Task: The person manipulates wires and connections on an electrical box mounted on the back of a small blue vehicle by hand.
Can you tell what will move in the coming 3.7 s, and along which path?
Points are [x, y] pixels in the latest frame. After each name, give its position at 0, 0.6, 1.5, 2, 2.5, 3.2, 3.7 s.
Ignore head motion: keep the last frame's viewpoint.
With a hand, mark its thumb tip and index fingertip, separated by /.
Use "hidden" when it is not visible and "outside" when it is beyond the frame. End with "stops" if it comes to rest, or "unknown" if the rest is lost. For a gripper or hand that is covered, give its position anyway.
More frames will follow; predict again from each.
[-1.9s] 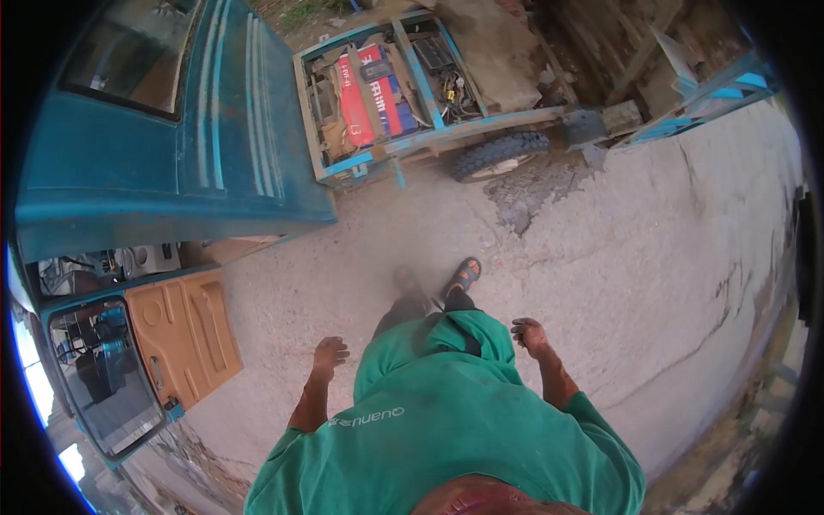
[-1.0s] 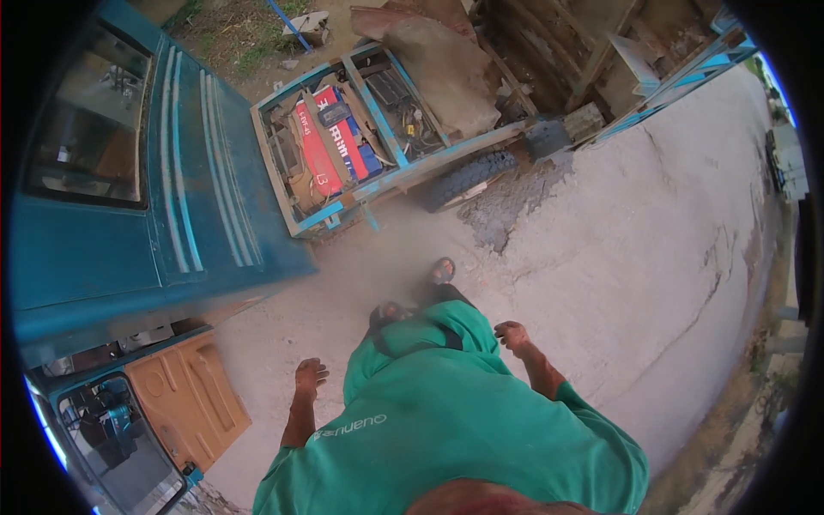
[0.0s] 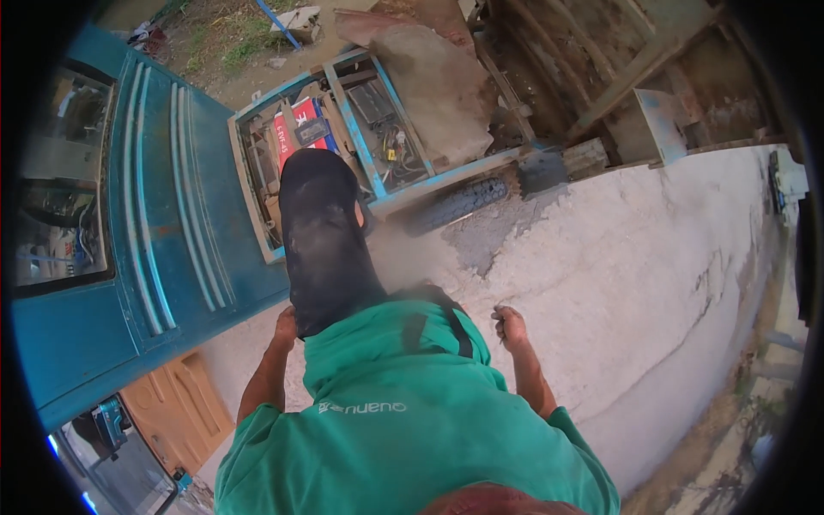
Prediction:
left hand: [296, 307]/[304, 306] [281, 191]/[283, 191] [345, 111]/[348, 102] [338, 106]/[344, 100] [369, 84]/[375, 82] [403, 150]/[409, 138] [402, 161]/[408, 156]
right hand: [500, 310]/[494, 308] [436, 202]/[436, 207] [437, 170]/[443, 172] [459, 98]/[465, 101] [418, 128]/[419, 130] [418, 154]/[420, 150] [415, 161]/[416, 153]

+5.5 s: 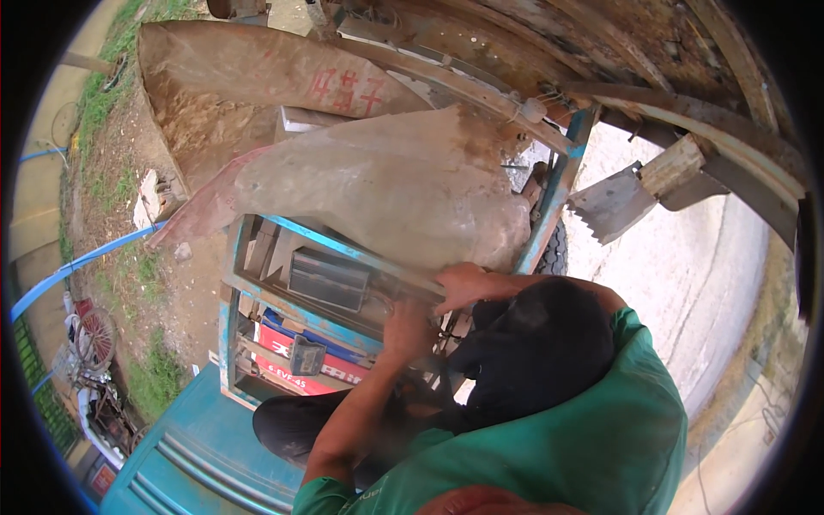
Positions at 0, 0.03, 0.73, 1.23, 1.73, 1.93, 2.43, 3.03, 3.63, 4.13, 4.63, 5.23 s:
left hand: [431, 325]/[428, 304] [431, 325]/[428, 304] [425, 309]/[420, 295] [429, 325]/[429, 309] [421, 314]/[416, 300] [378, 299]/[372, 296] [415, 321]/[411, 322] [409, 323]/[405, 324] [291, 378]/[278, 367] [318, 366]/[303, 360] [325, 371]/[308, 370] [320, 366]/[334, 355]
right hand: [440, 313]/[439, 289] [439, 314]/[439, 289] [435, 312]/[429, 283] [440, 311]/[437, 287] [441, 306]/[448, 287] [438, 307]/[443, 286] [441, 304]/[447, 280] [440, 306]/[447, 282] [466, 290]/[463, 267] [439, 313]/[430, 296] [396, 355]/[393, 339] [337, 345]/[341, 338]

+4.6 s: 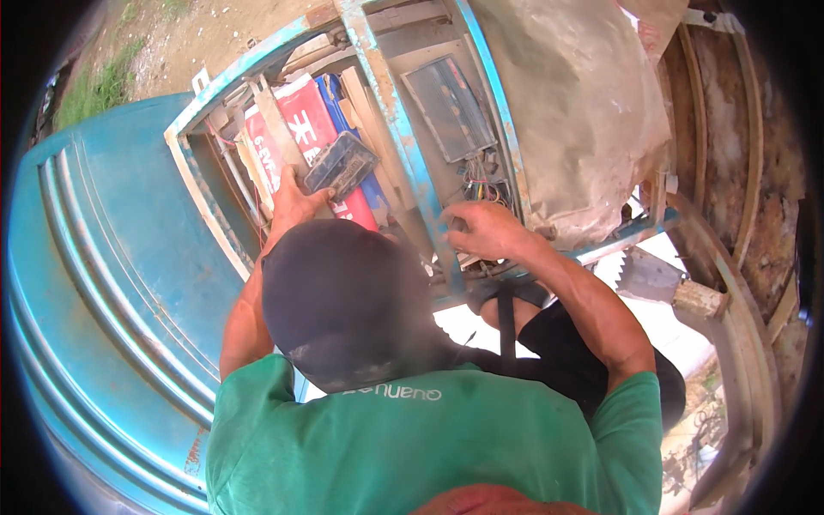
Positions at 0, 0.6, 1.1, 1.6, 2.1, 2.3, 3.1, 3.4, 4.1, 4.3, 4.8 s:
black plastic junction box cover: [340, 166] [407, 147] [445, 166] [472, 202] [489, 215] [491, 216] [491, 217] [492, 216] [490, 218] [493, 216] [496, 212]
left hand: [328, 191]/[304, 175] [373, 180]/[385, 182] [406, 205]/[403, 169] [433, 230]/[438, 207] [466, 223]/[465, 220] [468, 224]/[468, 222] [470, 227]/[470, 223] [467, 224]/[471, 220] [467, 226]/[472, 220] [476, 222]/[474, 218] [477, 218]/[458, 204]
right hand: [450, 236]/[450, 218] [431, 176]/[424, 172] [459, 191]/[451, 185] [472, 220]/[465, 212] [503, 216]/[506, 207] [505, 218]/[510, 209] [507, 215]/[509, 205] [503, 212]/[504, 205] [510, 235]/[508, 240] [508, 238]/[507, 239] [493, 243]/[489, 240]

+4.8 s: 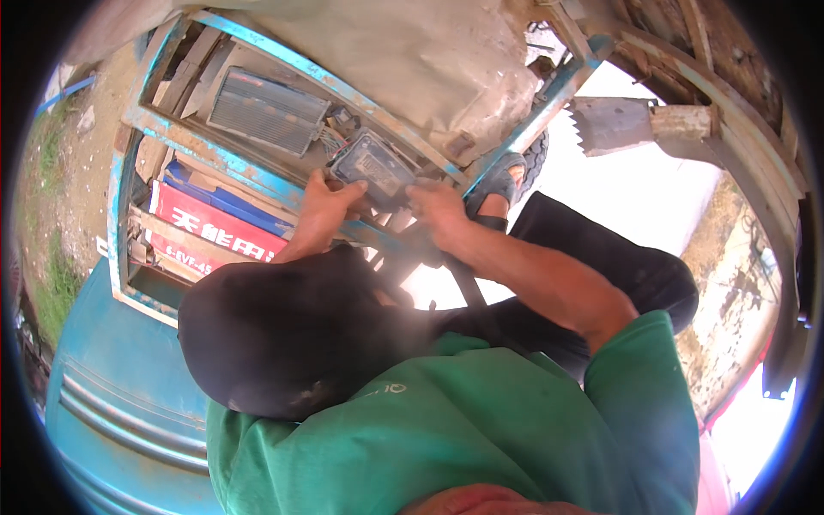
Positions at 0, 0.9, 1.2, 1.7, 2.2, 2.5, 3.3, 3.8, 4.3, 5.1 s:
left hand: [365, 183]/[346, 180] [365, 181]/[348, 181] [363, 177]/[352, 179] [361, 179]/[353, 183] [361, 173]/[345, 170] [361, 170]/[349, 167] [368, 161]/[354, 132] [362, 156]/[356, 133] [369, 163]/[353, 134] [363, 160]/[351, 142]
right hand: [407, 189]/[404, 188] [410, 184]/[414, 177] [408, 184]/[416, 178] [409, 187]/[421, 174] [411, 187]/[408, 184] [409, 187]/[407, 188] [408, 186]/[410, 180] [407, 182]/[404, 176] [402, 182]/[396, 178] [400, 186]/[392, 186]

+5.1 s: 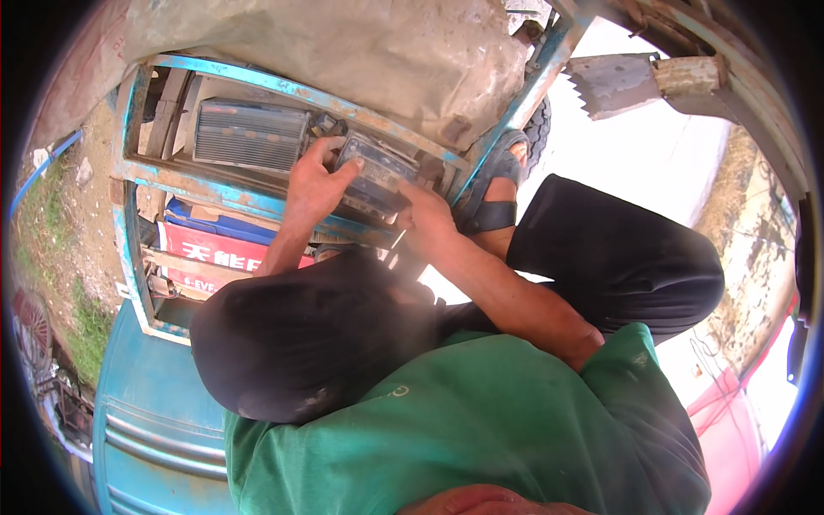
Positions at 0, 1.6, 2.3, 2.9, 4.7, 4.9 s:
black plastic junction box cover: [375, 174] [375, 172] [376, 168] [372, 163] [373, 154] [368, 153]
left hand: [358, 162]/[344, 145] [353, 159]/[341, 142] [346, 183]/[327, 157] [343, 186]/[336, 161] [348, 165]/[349, 165] [363, 160]/[378, 164]
right hand: [402, 182]/[395, 181] [399, 178]/[403, 192] [403, 175]/[427, 159] [384, 195]/[412, 138] [387, 185]/[409, 138] [384, 188]/[405, 139]

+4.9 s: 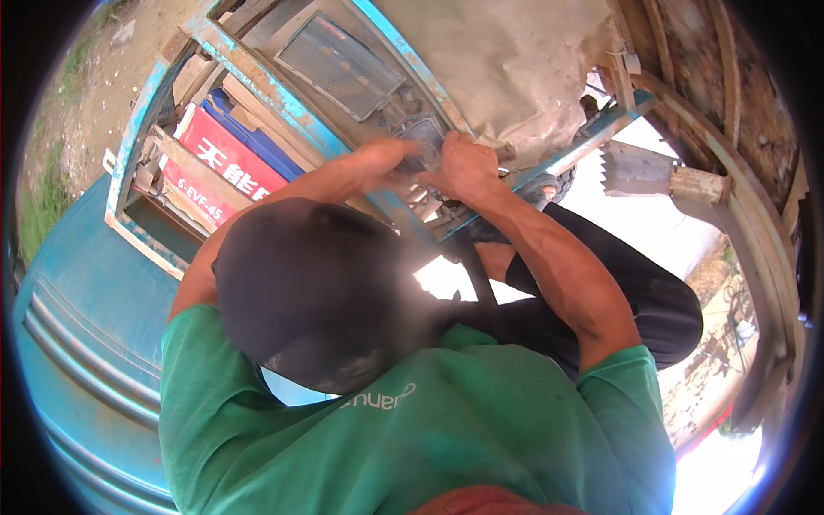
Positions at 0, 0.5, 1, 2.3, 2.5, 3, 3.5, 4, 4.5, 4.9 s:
left hand: [418, 145]/[424, 156] [418, 151]/[422, 161] [422, 151]/[423, 162] [418, 147]/[416, 159] [414, 148]/[411, 159] [410, 151]/[400, 157] [400, 157]/[394, 157] [398, 173]/[398, 168] [399, 150]/[402, 116] [410, 141]/[420, 110]
right hand: [423, 178]/[457, 145] [422, 181]/[457, 149] [431, 179]/[461, 145] [429, 192]/[474, 153] [426, 189]/[469, 155] [415, 181]/[463, 158] [428, 175]/[459, 158] [447, 167]/[459, 162] [450, 168]/[460, 161] [417, 179]/[463, 162]

